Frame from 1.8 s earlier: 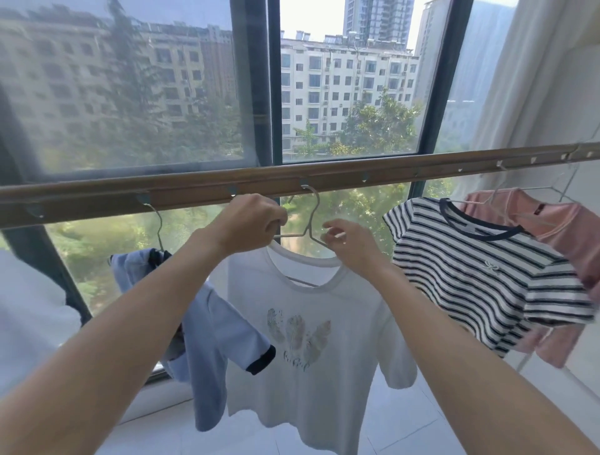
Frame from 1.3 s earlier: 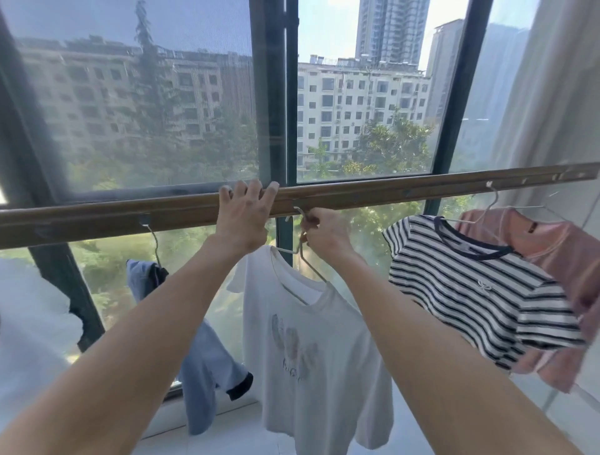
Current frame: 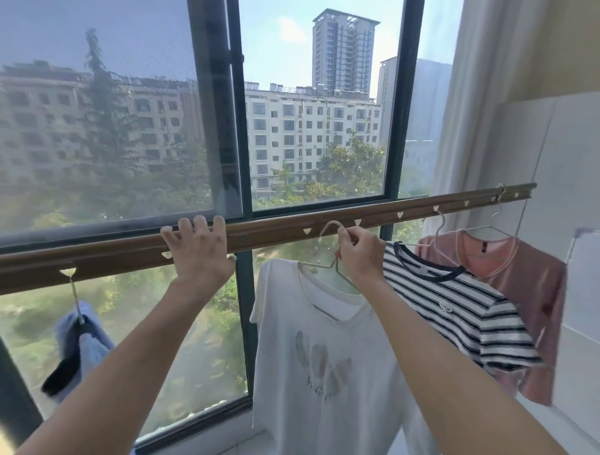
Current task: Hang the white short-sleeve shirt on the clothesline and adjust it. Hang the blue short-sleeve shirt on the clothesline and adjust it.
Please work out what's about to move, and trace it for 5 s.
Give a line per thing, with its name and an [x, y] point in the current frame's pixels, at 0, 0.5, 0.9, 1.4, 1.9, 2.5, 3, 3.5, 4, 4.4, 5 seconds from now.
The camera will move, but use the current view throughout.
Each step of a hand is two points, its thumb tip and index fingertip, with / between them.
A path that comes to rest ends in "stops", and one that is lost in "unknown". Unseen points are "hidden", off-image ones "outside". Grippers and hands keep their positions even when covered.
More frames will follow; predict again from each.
white printed T-shirt on hanger: [323, 361] [363, 353] [376, 347] [380, 348] [360, 356] [349, 385] stops
blue T-shirt with dark trim on hanger: [82, 356] [82, 356] [82, 356] [82, 356] [82, 356] [82, 356] [82, 356] [92, 448] [177, 398] [167, 425] [174, 425]
left hand: [228, 261]/[216, 232] [328, 238]/[339, 199] [321, 233]/[336, 211] [312, 231]/[325, 213] [304, 236]/[319, 213] [283, 244]/[293, 214] outside outside [101, 343]/[110, 309] [124, 339]/[137, 335] [100, 341]/[108, 342]
right hand: [341, 226]/[338, 242] [377, 228]/[373, 246] [379, 227]/[377, 245] [377, 219]/[373, 233] [359, 236]/[354, 240] [319, 259]/[320, 243] [94, 366]/[104, 349] [39, 400]/[77, 381] [184, 341]/[169, 349] [197, 341]/[193, 346] [179, 348]/[179, 352]

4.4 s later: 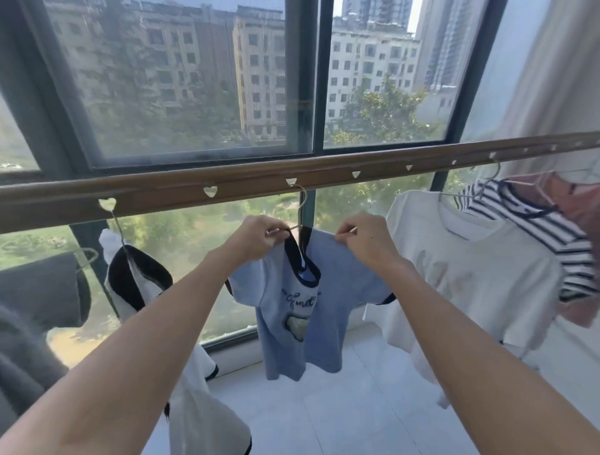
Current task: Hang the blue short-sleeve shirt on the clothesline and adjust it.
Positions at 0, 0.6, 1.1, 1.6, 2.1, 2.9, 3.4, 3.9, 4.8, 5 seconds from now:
blue T-shirt with dark trim on hanger: [305, 302] [304, 304] [283, 310] [275, 311] [283, 317] [290, 307] [283, 312] [292, 305] [299, 312] [300, 315]
left hand: [284, 232]/[289, 232] [265, 233]/[269, 235] [247, 246]/[258, 234] [272, 230]/[274, 238] [269, 229]/[274, 238] [211, 269]/[215, 262] [194, 243]/[204, 249] [179, 247]/[183, 247] [258, 245]/[260, 248] [243, 237]/[252, 244]
right hand: [341, 238]/[339, 241] [329, 241]/[325, 246] [320, 242]/[320, 241] [385, 301]/[381, 300] [423, 303]/[417, 299] [342, 244]/[332, 250] [346, 252]/[335, 257] [359, 244]/[349, 253] [358, 261]/[361, 260] [362, 263]/[373, 263]

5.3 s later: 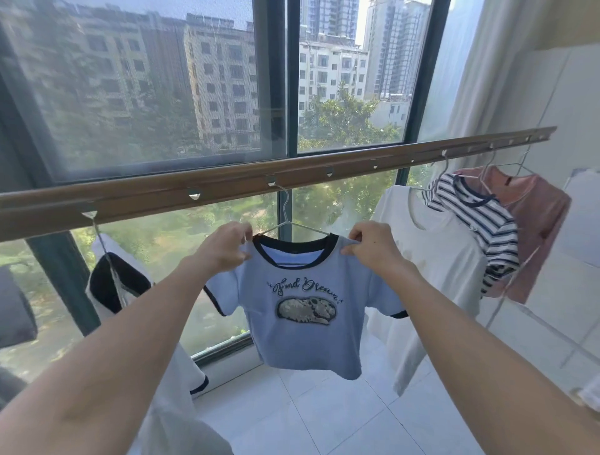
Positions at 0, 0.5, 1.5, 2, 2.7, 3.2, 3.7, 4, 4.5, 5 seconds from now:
blue T-shirt with dark trim on hanger: [305, 301] [280, 294] [277, 301] [275, 309] [279, 308] [271, 311] [277, 313] [285, 312] [290, 313] [288, 305]
left hand: [249, 255]/[248, 244] [282, 224]/[275, 234] [287, 230]/[284, 239] [289, 228]/[284, 240] [281, 228]/[276, 241] [280, 230]/[275, 242] [245, 256]/[241, 249] [184, 267]/[194, 268] [174, 276]/[189, 272] [224, 228]/[241, 226]
right hand: [344, 251]/[353, 246] [344, 257]/[334, 256] [334, 269]/[331, 270] [344, 251]/[339, 254] [365, 262]/[358, 269] [353, 272]/[347, 271] [332, 265]/[326, 254] [318, 247]/[315, 255] [323, 245]/[315, 252] [282, 232]/[285, 220]

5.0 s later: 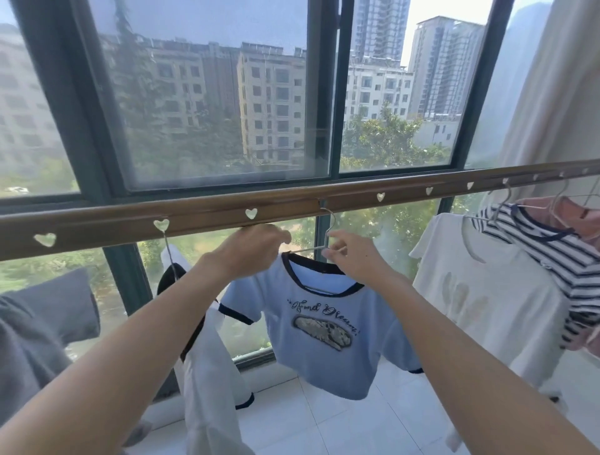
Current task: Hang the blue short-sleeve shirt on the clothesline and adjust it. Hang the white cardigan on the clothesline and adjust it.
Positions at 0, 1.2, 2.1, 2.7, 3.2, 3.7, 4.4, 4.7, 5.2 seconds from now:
blue T-shirt with dark trim on hanger: [323, 322] [390, 317] [373, 312] [389, 296] stops
white cardigan with black trim on hanger: [208, 366] [208, 366] [208, 366] [208, 366] [208, 366] [177, 391] [198, 343] [203, 339] [194, 352]
left hand: [270, 241]/[285, 241] [350, 207]/[364, 168] [328, 205]/[350, 173] [317, 218]/[334, 177] [58, 334]/[79, 280] [51, 343]/[71, 304] [176, 259]/[173, 256] [180, 258]/[176, 268] [174, 262]/[163, 275]
right hand: [324, 249]/[327, 237] [409, 228]/[402, 233] [389, 220]/[386, 218] [379, 221]/[376, 209] [187, 307]/[184, 289] [195, 329]/[196, 304] [256, 288]/[242, 290] [262, 271]/[249, 272] [232, 283]/[243, 289]

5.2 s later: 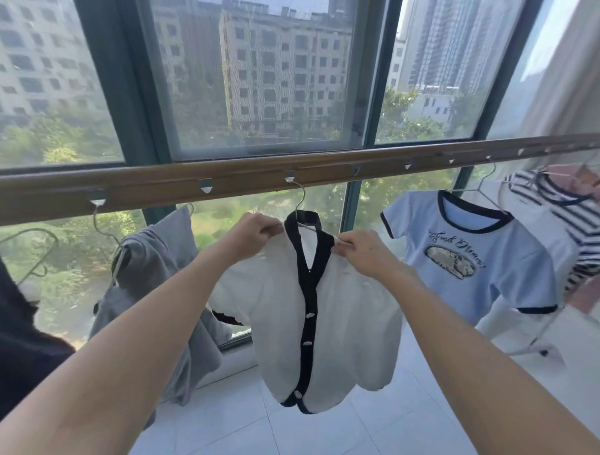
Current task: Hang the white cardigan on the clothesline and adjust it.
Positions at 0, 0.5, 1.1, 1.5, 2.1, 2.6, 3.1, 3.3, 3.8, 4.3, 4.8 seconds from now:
white cardigan with black trim on hanger: [309, 311] [309, 325] [307, 320] [339, 329] [286, 324] [302, 321] [295, 331] [297, 332] [291, 332] [292, 331] [313, 335]
left hand: [276, 229]/[268, 241] [222, 238]/[245, 225] [302, 228]/[306, 228] [305, 229]/[309, 231] [312, 221]/[308, 231] [305, 220]/[303, 231] [270, 231]/[276, 222] [239, 248]/[250, 241] [256, 244]/[246, 243] [262, 263]/[250, 244] [214, 265]/[217, 262]
right hand: [336, 248]/[357, 252] [355, 245]/[371, 253] [359, 253]/[368, 257] [388, 226]/[390, 230] [375, 289]/[385, 287] [410, 269]/[397, 269] [367, 260]/[359, 272] [340, 256]/[338, 251] [340, 255]/[340, 260] [351, 261]/[337, 264] [368, 257]/[351, 258]

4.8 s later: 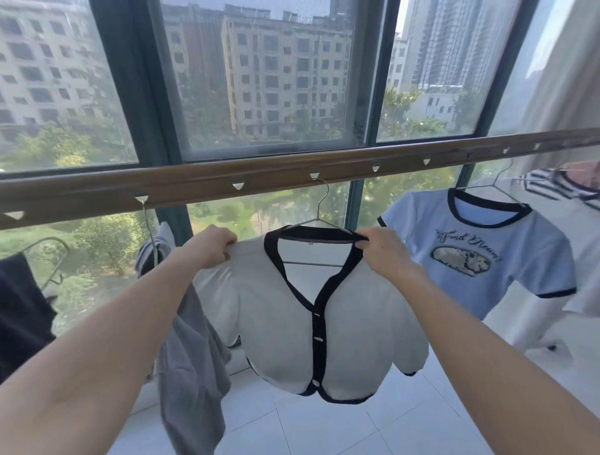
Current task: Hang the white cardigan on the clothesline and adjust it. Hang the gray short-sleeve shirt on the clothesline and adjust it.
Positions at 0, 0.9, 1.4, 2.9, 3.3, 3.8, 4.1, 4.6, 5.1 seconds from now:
white cardigan with black trim on hanger: [319, 316] [307, 319] [290, 315] [368, 291] [357, 297] [380, 288] stops
gray T-shirt on hanger: [190, 356] [190, 356] [190, 356] [190, 356] [190, 356] [190, 356] [190, 356] [134, 356] [121, 325]
left hand: [225, 255]/[228, 252] [254, 251]/[269, 226] [263, 192]/[273, 141] [339, 176]/[344, 139] [339, 175]/[353, 132] [187, 258]/[193, 210] [13, 385]/[14, 319] [37, 314]/[50, 283] [92, 264]/[84, 251]
right hand: [369, 244]/[353, 245] [307, 222]/[306, 216] [298, 215]/[293, 219] [385, 204]/[382, 210] [394, 194]/[391, 179] [276, 246]/[267, 233] [157, 318]/[148, 305] [171, 286]/[167, 280] [177, 257]/[172, 261]

